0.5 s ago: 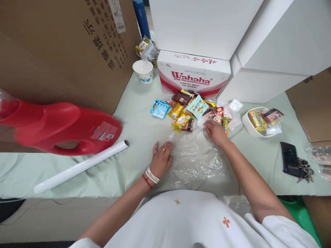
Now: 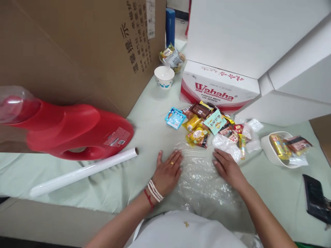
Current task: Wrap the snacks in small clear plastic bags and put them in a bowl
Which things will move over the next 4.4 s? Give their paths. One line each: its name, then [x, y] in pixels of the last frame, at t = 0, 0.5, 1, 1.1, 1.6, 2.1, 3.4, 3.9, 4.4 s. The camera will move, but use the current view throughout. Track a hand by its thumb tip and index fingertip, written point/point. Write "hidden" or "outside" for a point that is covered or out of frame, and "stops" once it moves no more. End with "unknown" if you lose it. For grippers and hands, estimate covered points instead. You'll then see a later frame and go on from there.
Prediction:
white paper cup with blue pattern: [164, 76] [162, 74] [165, 106] [191, 114] [272, 110] [280, 111] hidden hidden hidden
right hand: [215, 162]/[211, 156] [165, 86]/[162, 79] [176, 114]/[172, 112] [206, 122]/[203, 121] [263, 118]/[271, 122] [262, 124]/[268, 125] unknown

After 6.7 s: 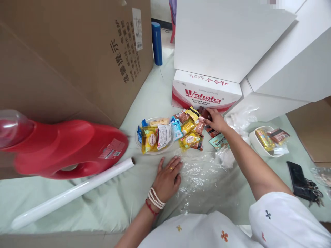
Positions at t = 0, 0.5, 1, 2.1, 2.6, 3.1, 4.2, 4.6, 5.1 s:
clear plastic bag: [205, 178] [205, 178] [205, 178] [205, 178] [199, 184] [197, 175] [200, 185] [209, 180] [203, 176]
dark brown snack packet: [205, 114] [218, 116] [231, 194] [200, 184] [208, 187] [208, 187] [202, 184] [212, 183] [205, 178]
left hand: [178, 174]/[185, 164] [177, 179]/[185, 165] [185, 185]/[185, 166] [170, 215]/[188, 198] [175, 215]/[179, 215] [171, 172]/[170, 165] [188, 188]/[185, 190] [204, 183]/[207, 178] [198, 182]/[198, 181]
right hand: [205, 118]/[206, 109] [213, 129]/[220, 124] [228, 199]/[233, 197] [204, 192]/[198, 176] [233, 215]/[227, 215] [218, 163]/[215, 159] [208, 189]/[196, 182] [221, 185]/[218, 176] [208, 187]/[201, 185]

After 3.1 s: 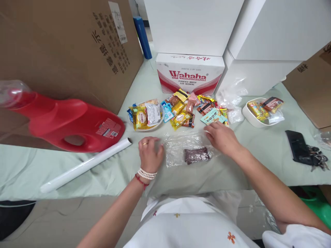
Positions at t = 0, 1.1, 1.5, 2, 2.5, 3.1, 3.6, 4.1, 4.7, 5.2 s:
clear plastic bag: [189, 149] [191, 158] [200, 153] [194, 149] [220, 146] [271, 113] stops
dark brown snack packet: [197, 155] [192, 155] [201, 153] [194, 149] [221, 145] [271, 113] stops
clear plastic bag: hidden hidden hidden [209, 128] [209, 128] [209, 128] [209, 128] [208, 128] [198, 146] [196, 145]
left hand: [161, 145]/[161, 141] [177, 158]/[176, 160] [195, 155]/[198, 152] [190, 156]/[189, 154] [188, 161]/[186, 159] [169, 166]/[165, 166] [169, 169]/[166, 170] [172, 169]/[171, 171] [196, 154]/[194, 152] [188, 143]/[187, 147]
right hand: [206, 134]/[203, 133] [199, 160]/[187, 155] [210, 154]/[207, 147] [196, 156]/[191, 156] [233, 152]/[235, 141] [279, 114]/[278, 111] [219, 132]/[217, 133] [210, 130]/[209, 129] [201, 137]/[206, 145] [210, 146]/[212, 148]

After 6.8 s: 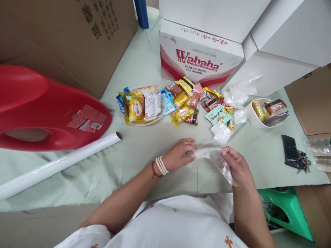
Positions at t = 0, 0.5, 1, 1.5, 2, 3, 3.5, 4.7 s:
clear plastic bag: [215, 157] [202, 149] [196, 150] [200, 160] [199, 155] [195, 160] [186, 147] [197, 155]
left hand: [199, 159]/[195, 154] [202, 156]/[194, 160] [201, 155]/[197, 161] [191, 148]/[189, 148] [202, 156]/[200, 154] [177, 143]/[173, 146] [156, 140]/[153, 144] [168, 169]/[180, 156]
right hand: [221, 152]/[222, 156] [213, 165]/[213, 164] [203, 166]/[201, 165] [213, 156]/[213, 160] [200, 164]/[198, 166] [218, 152]/[215, 155] [214, 140]/[214, 143] [227, 119]/[229, 112]

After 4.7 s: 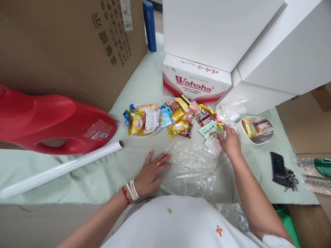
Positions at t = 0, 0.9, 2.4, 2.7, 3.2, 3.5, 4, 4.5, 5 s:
mint green snack packet: [210, 130] [184, 165] [185, 166] [185, 166] [185, 166] [181, 167] [183, 170] [188, 171] [184, 168]
clear plastic bag: [190, 165] [190, 165] [184, 169] [185, 161] [183, 161] [180, 168] [184, 171] [192, 172] [186, 169]
left hand: [160, 178]/[172, 167] [164, 184]/[171, 158] [159, 190]/[164, 190] [162, 162]/[161, 165] [169, 158]/[157, 141] [164, 158]/[161, 142] [162, 168]/[158, 162] [184, 168]/[188, 165] [180, 168]/[179, 166]
right hand: [217, 135]/[220, 129] [188, 164]/[189, 161] [203, 196]/[198, 192] [205, 163]/[202, 165] [191, 147]/[188, 142] [188, 169]/[179, 168] [189, 178]/[178, 175] [197, 175]/[190, 168] [188, 169]/[184, 170]

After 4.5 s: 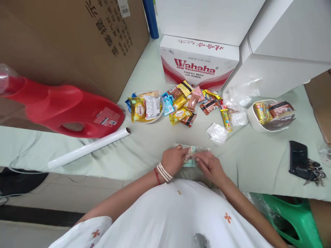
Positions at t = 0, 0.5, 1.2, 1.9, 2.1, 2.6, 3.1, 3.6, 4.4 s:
mint green snack packet: [189, 156] [184, 153] [250, 127] [268, 110] stops
clear plastic bag: [190, 156] [185, 153] [251, 127] [268, 110] stops
clear plastic bag: [239, 119] [239, 119] [239, 119] [239, 119] [239, 119] [233, 134] [197, 143] [191, 144] [191, 147]
left hand: [186, 153]/[190, 152] [182, 154]/[181, 152] [174, 149]/[172, 151] [171, 157]/[169, 157] [171, 157]/[169, 157] [179, 152]/[178, 155] [197, 147]/[194, 150] [188, 148]/[186, 151] [190, 147]/[188, 151]
right hand: [198, 161]/[191, 154] [189, 155]/[185, 156] [266, 131]/[262, 124] [286, 94]/[284, 90] [257, 105]/[256, 101] [232, 130]/[227, 129] [203, 145]/[201, 141] [195, 150]/[194, 150] [195, 149]/[192, 148]

